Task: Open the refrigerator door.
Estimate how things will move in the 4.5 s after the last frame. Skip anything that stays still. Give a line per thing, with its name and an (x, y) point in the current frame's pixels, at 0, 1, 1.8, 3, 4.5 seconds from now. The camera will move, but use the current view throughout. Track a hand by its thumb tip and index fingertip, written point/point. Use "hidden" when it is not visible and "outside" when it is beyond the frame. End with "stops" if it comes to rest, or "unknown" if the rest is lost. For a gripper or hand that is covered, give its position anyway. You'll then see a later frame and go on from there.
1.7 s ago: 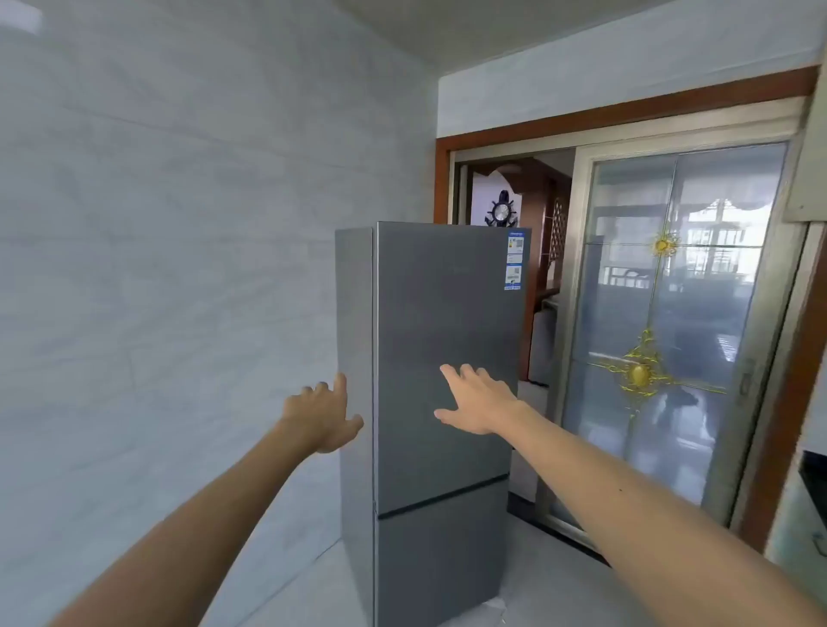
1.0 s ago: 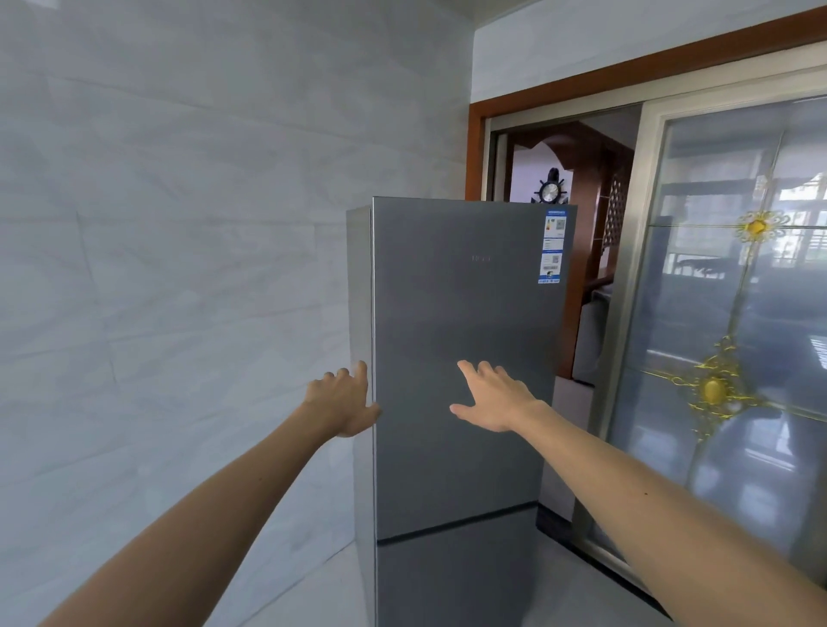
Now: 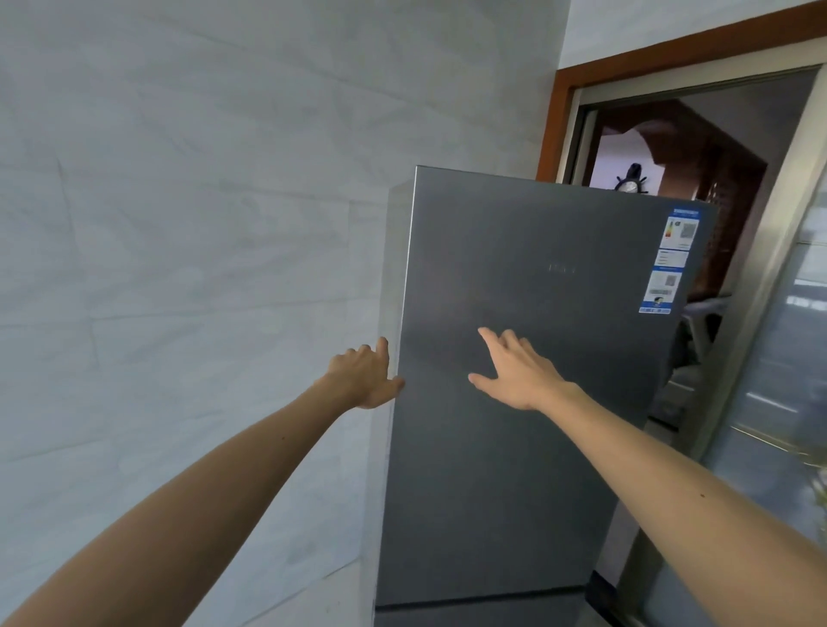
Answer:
gray upper refrigerator door: (530, 388) (532, 375) (533, 372) (552, 403) (763, 503)
left hand: (400, 374)/(376, 352) (425, 339)/(401, 292) (429, 344)/(401, 299) (491, 396)/(431, 329) outside
right hand: (470, 372)/(484, 324) (412, 284)/(437, 219) (412, 284)/(438, 221) (472, 320)/(511, 233) outside

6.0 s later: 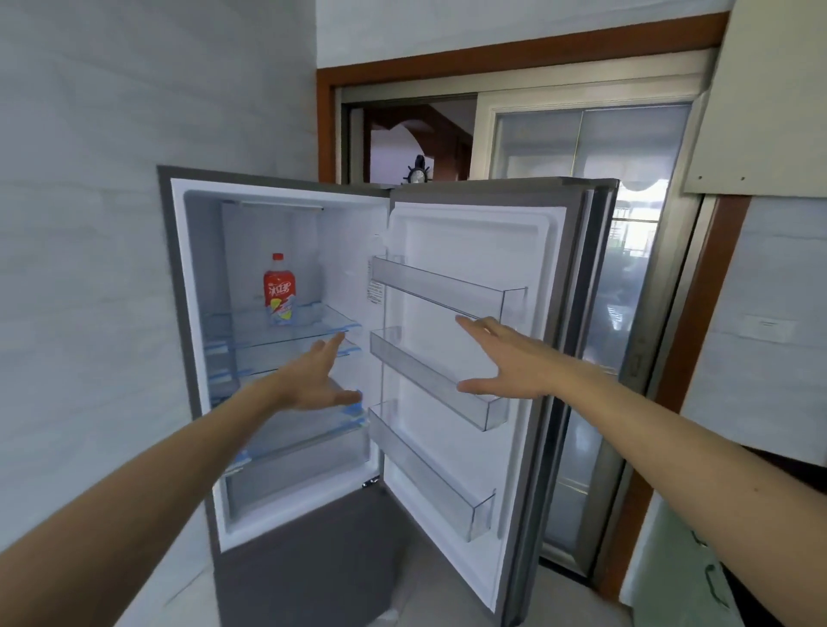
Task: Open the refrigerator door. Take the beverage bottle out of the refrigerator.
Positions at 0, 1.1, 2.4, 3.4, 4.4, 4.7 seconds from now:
red-labeled beverage bottle: (279, 293) (279, 293) (279, 293) (277, 294) (296, 287) (296, 282)
red bottle cap: (278, 256) (278, 256) (278, 256) (276, 257) (295, 244) (296, 235)
left hand: (364, 394)/(340, 329) (193, 382)/(189, 324) (270, 343)/(257, 313) (278, 316)/(254, 306) (258, 294)/(275, 311) (255, 292)/(272, 309)
right hand: (457, 386)/(459, 312) (263, 351)/(282, 303) (307, 324)/(314, 298) (269, 290)/(277, 267) (287, 276)/(293, 256) (288, 269)/(295, 249)

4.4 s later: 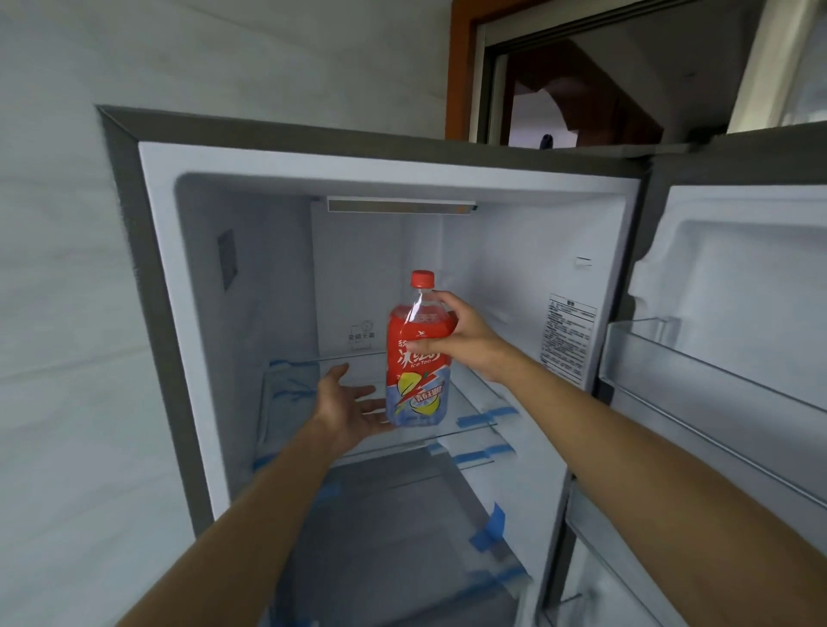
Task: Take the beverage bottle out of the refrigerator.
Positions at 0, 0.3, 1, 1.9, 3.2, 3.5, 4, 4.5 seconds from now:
red-labeled beverage bottle: (419, 359) (423, 365) (415, 417) outside hidden hidden hidden hidden
red bottle cap: (423, 279) (430, 268) (422, 293) outside hidden hidden hidden hidden
left hand: (353, 366)/(379, 391) (344, 377)/(374, 404) (334, 412)/(375, 440) outside unknown
right hand: (405, 344)/(417, 299) (411, 345)/(425, 293) (393, 403)/(422, 326) outside unknown

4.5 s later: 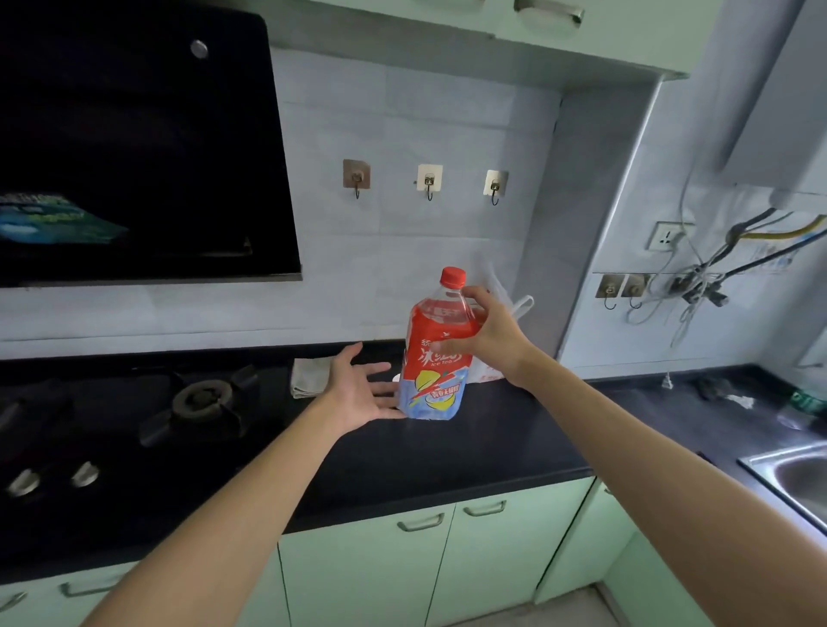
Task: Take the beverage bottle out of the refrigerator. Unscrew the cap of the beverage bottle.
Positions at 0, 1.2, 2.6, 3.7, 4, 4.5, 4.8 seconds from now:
red-labeled beverage bottle: (437, 356) (405, 400) (387, 405) (380, 410) stops
red bottle cap: (452, 277) (409, 368) (389, 389) (383, 379) stops
left hand: (368, 347)/(395, 371) (365, 395)/(379, 417) (346, 413)/(364, 420) (391, 419)/(378, 389) stops
right hand: (432, 344)/(450, 298) (398, 408)/(407, 369) (379, 419)/(385, 384) (369, 379)/(397, 380) (365, 374)/(394, 378) (371, 376)/(396, 381) (372, 381)/(388, 381)

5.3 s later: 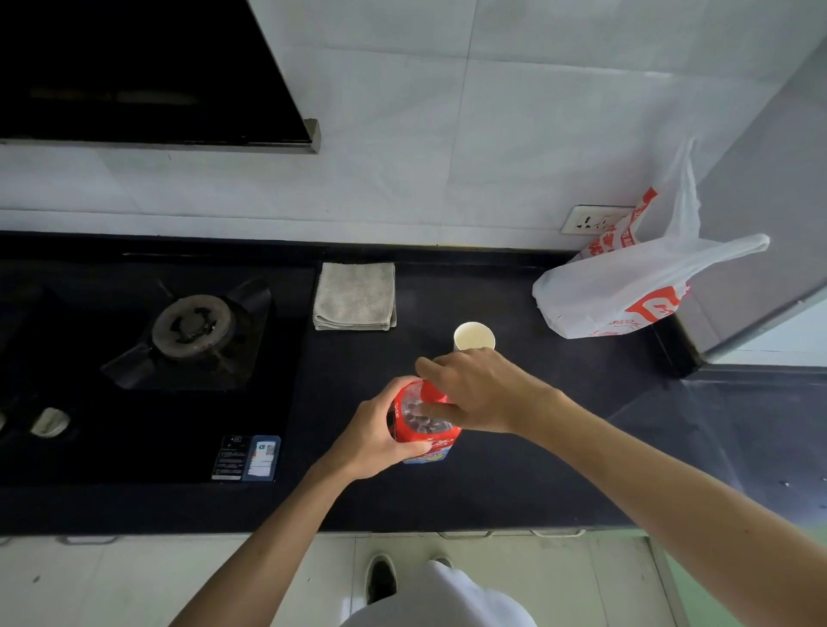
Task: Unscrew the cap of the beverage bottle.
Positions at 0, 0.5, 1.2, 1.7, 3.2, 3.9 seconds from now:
red bottle cap: (433, 389) (431, 387) (428, 384) hidden (540, 436) (540, 441)
right hand: (415, 405)/(422, 374) (448, 411)/(409, 385) (444, 413)/(406, 388) (407, 384)/(406, 373) (539, 447)/(550, 448) (519, 406)/(527, 373)

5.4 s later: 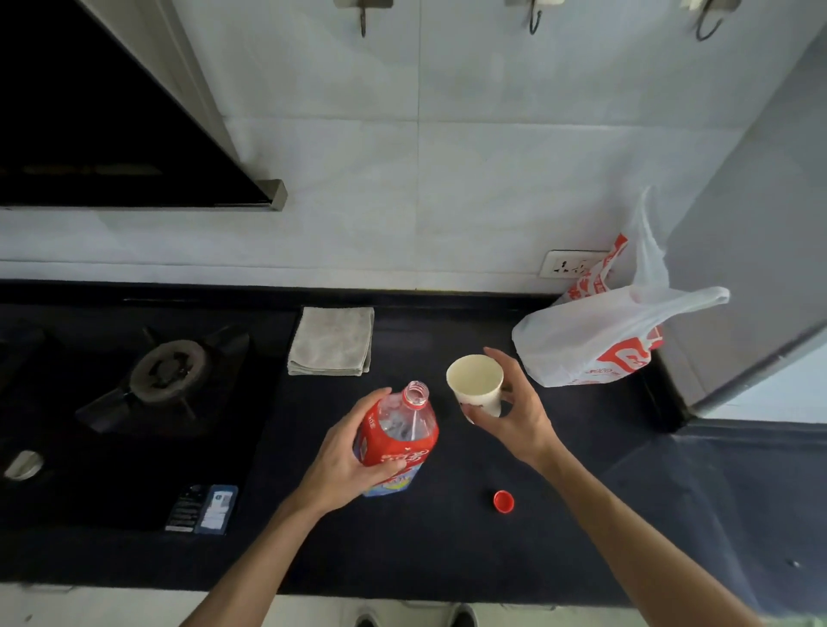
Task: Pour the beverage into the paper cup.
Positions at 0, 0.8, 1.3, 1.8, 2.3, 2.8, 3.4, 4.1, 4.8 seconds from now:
red-labeled beverage bottle: (395, 442) (378, 319) (378, 262) (384, 257) (372, 254) (355, 257) (340, 255) (373, 317) (360, 388)
white paper cup: (477, 387) (517, 311) (523, 291) (525, 294) (514, 297) (503, 302) (487, 319) (534, 203) (475, 313)
left hand: (407, 464)/(392, 392) (400, 341)/(424, 243) (401, 284)/(455, 199) (406, 285)/(465, 206) (392, 282)/(452, 207) (370, 285)/(427, 215) (358, 284)/(410, 211) (385, 334)/(382, 248) (371, 408)/(359, 336)
right hand: (463, 408)/(485, 353) (506, 332)/(519, 267) (513, 313)/(525, 246) (514, 313)/(524, 247) (504, 317)/(512, 250) (496, 324)/(500, 257) (480, 339)/(482, 275) (519, 224)/(543, 157) (465, 334)/(482, 277)

